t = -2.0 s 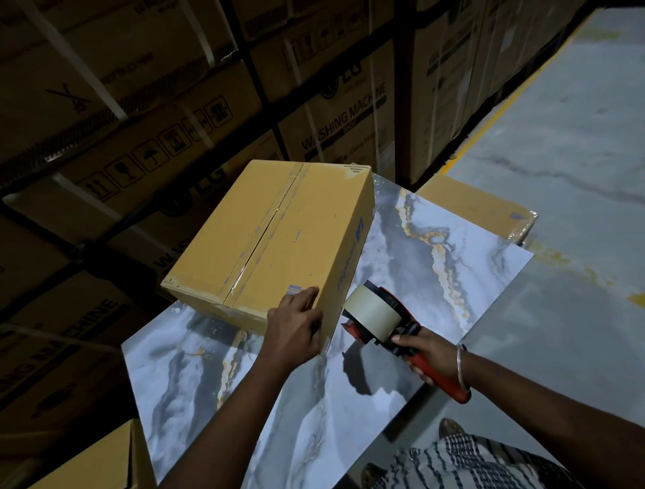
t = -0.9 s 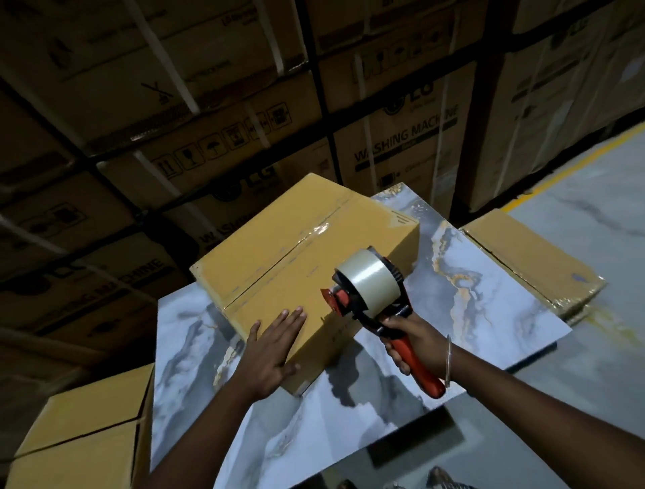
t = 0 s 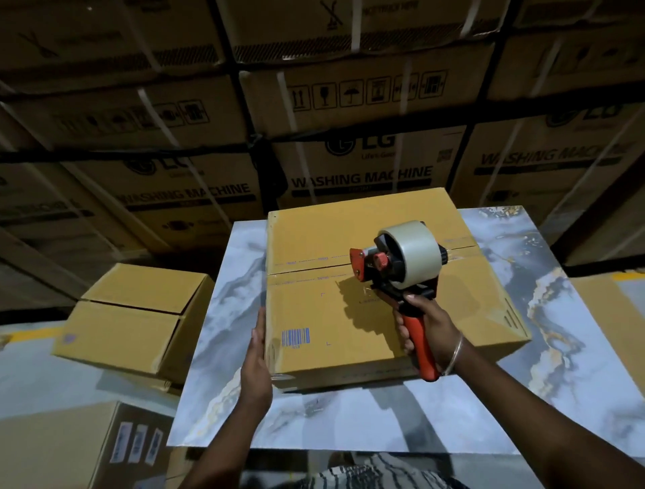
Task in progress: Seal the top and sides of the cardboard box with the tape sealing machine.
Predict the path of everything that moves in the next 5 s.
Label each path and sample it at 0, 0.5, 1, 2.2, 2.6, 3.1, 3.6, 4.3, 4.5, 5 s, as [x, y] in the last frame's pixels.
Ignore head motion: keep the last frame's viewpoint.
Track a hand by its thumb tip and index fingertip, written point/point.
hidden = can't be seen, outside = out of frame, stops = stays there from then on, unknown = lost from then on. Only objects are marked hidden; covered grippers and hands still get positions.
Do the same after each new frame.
yellow-brown cardboard box with barcode: [383, 287] [386, 290] [366, 280] [366, 280] [366, 280] [366, 280] [366, 280] [366, 280] [366, 280] [361, 275]
red and black tape dispenser: [405, 274] [396, 277] [419, 252] [486, 232] [497, 211] [499, 208] [495, 210] [495, 210] [498, 211] [531, 257]
left hand: [261, 323]/[264, 311] [276, 322]/[266, 301] [358, 253]/[382, 283] [430, 208]/[434, 211] [442, 178]/[443, 180] [439, 178]/[436, 180] [437, 185]/[431, 189] [439, 181]/[429, 186] [439, 181]/[428, 185] [440, 184]/[435, 184]
right hand: [401, 297]/[400, 321] [393, 302]/[395, 324] [423, 279]/[417, 303] [483, 246]/[488, 281] [492, 225]/[492, 254] [492, 221]/[493, 252] [493, 222]/[490, 252] [491, 219]/[489, 252] [498, 217]/[494, 254] [526, 270]/[532, 310]

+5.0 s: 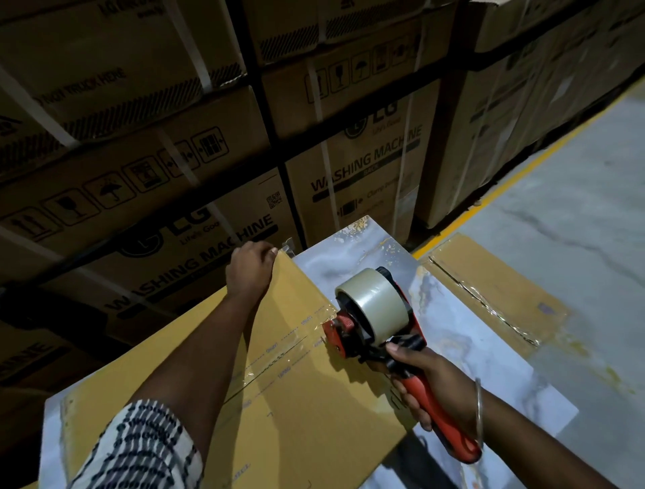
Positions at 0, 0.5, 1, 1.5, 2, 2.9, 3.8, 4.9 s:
yellow-brown cardboard box with barcode: [237, 393] [232, 392] [223, 387] [220, 389] [219, 390] [215, 389] [199, 392] [201, 379]
red and black tape dispenser: [378, 328] [371, 322] [357, 305] [406, 337] [397, 329] [432, 357] [413, 358] [418, 370]
left hand: [271, 248]/[269, 247] [299, 279]/[298, 266] [274, 267]/[273, 256] [308, 295]/[321, 292] [337, 313]/[328, 302] [357, 331]/[356, 323] [358, 330]/[358, 329] [370, 336]/[371, 337]
right hand: [379, 351]/[405, 393] [375, 345]/[398, 386] [364, 321]/[391, 352] [412, 354]/[432, 393] [407, 350]/[429, 387] [452, 387]/[435, 410] [425, 381]/[441, 411] [429, 393]/[434, 417]

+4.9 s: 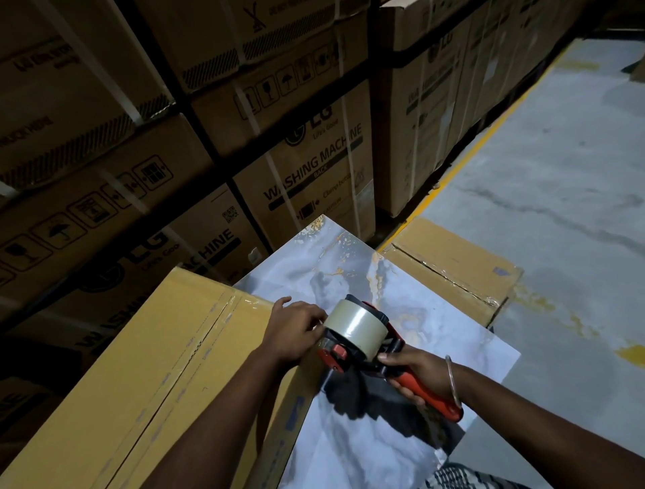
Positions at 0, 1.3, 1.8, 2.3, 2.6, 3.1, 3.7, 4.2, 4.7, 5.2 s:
yellow-brown cardboard box with barcode: [176, 393] [173, 391] [174, 391] [175, 392] [175, 393] [177, 393] [179, 412] [185, 424] [187, 426] [193, 422]
red and black tape dispenser: [365, 343] [364, 347] [363, 353] [364, 357] [357, 348] [382, 319] [382, 321] [386, 325] [392, 327] [392, 327]
left hand: [324, 322]/[327, 323] [328, 322]/[334, 322] [326, 317]/[330, 322] [332, 315]/[329, 316] [333, 315]/[339, 313] [322, 321]/[317, 327] [333, 348]/[337, 323] [340, 357]/[354, 324] [301, 346]/[260, 321] [296, 348]/[269, 321]
right hand: [373, 360]/[385, 381] [373, 367]/[371, 362] [372, 365]/[379, 368] [376, 372]/[374, 370] [372, 369]/[377, 371] [389, 336]/[398, 347] [393, 336]/[407, 337] [396, 350]/[421, 315] [327, 339]/[319, 329] [306, 322]/[303, 320]

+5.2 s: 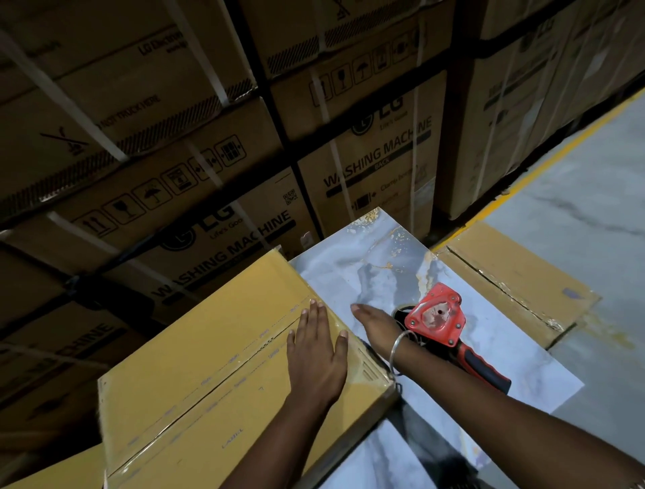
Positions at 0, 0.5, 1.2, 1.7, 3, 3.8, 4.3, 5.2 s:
yellow-brown cardboard box with barcode: [242, 375] [246, 374] [257, 350] [260, 349] [252, 361] [255, 370] [244, 378] [235, 414]
left hand: [340, 328]/[317, 299] [301, 297]/[295, 280] [284, 245]/[283, 250] [307, 265]/[294, 272] [286, 270]/[280, 251] [299, 266]/[297, 266] [301, 341]/[298, 311] [205, 441]/[204, 411]
right hand: [352, 306]/[349, 305] [322, 306]/[326, 299] [324, 308]/[325, 303] [324, 305]/[322, 303] [320, 310]/[320, 296] [321, 308]/[321, 294] [319, 310]/[323, 294] [320, 341]/[314, 323]

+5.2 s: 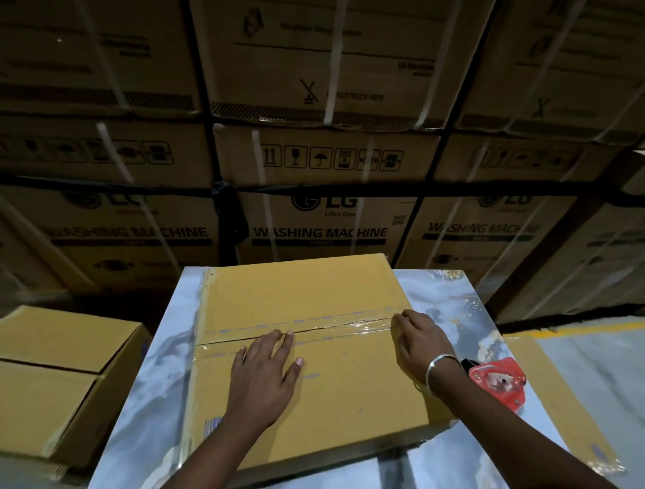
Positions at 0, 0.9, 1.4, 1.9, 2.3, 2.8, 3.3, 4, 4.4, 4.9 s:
yellow-brown cardboard box with barcode: [312, 355] [319, 350] [319, 351] [309, 358] [314, 356] [303, 359] [299, 346] [283, 351] [287, 349] [282, 351]
left hand: [298, 357]/[289, 337] [306, 359]/[300, 331] [306, 358]/[300, 332] [300, 358]/[288, 339] [300, 365]/[290, 340] [211, 364]/[184, 332] [187, 345]/[190, 326] [153, 406]/[173, 385] [169, 393]/[186, 375] [191, 355]/[180, 332]
right hand: [405, 340]/[401, 324] [341, 375]/[338, 364] [346, 359]/[342, 349] [396, 330]/[407, 324] [327, 333]/[368, 309] [261, 356]/[310, 325] [235, 363]/[277, 330] [167, 476]/[201, 364] [165, 476]/[201, 365] [161, 435]/[201, 361]

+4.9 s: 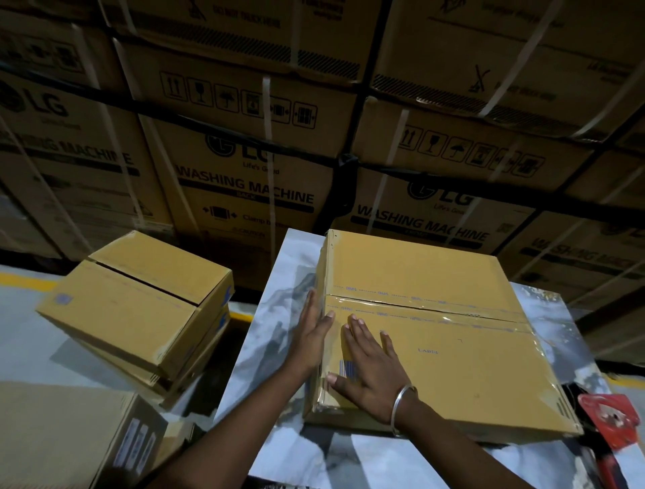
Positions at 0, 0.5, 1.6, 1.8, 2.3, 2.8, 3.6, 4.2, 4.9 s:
left hand: [334, 312]/[319, 288] [324, 293]/[319, 279] [349, 245]/[332, 238] [340, 239]/[339, 239] [331, 236]/[326, 235] [331, 237]/[331, 238] [327, 239]/[325, 252] [324, 261]/[322, 269] [331, 244]/[329, 242]
right hand: [330, 375]/[344, 320] [347, 308]/[367, 280] [351, 296]/[376, 271] [351, 296]/[375, 272] [352, 296]/[376, 271] [353, 296]/[376, 271] [353, 296]/[376, 272] [352, 298]/[375, 272] [396, 328]/[422, 313]

